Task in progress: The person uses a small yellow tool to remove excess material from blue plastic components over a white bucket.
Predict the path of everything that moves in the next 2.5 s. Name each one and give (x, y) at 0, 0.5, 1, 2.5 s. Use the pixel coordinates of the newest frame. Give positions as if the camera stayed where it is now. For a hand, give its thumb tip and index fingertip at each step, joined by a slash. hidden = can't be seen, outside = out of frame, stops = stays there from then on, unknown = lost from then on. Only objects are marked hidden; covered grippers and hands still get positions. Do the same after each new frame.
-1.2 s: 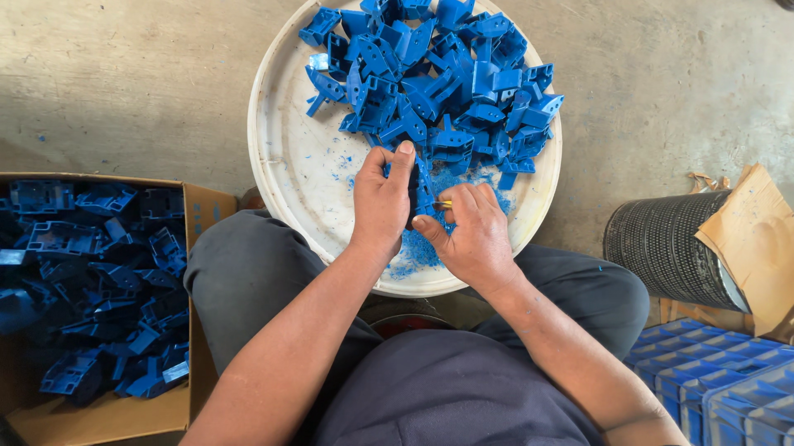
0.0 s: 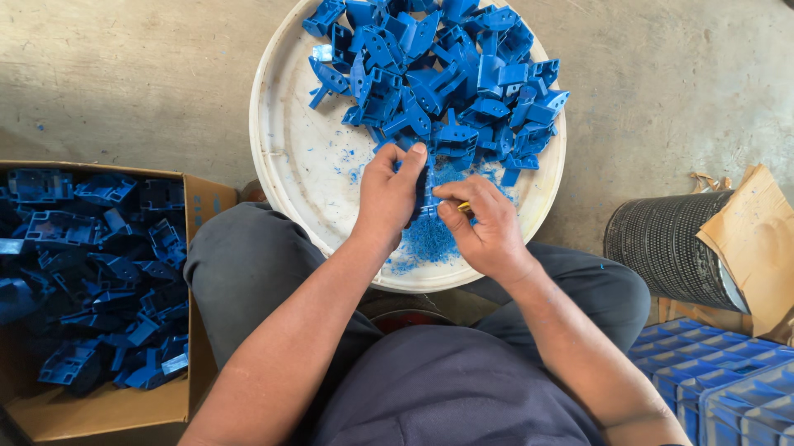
blue plastic component: (422, 195) (424, 194) (426, 190) (439, 198)
left hand: (418, 146)/(412, 173) (421, 150)/(416, 175) (419, 147)/(415, 172) (434, 152)/(428, 177)
right hand: (438, 208)/(439, 195) (443, 197)/(448, 194) (414, 229)/(447, 204) (416, 238)/(454, 219)

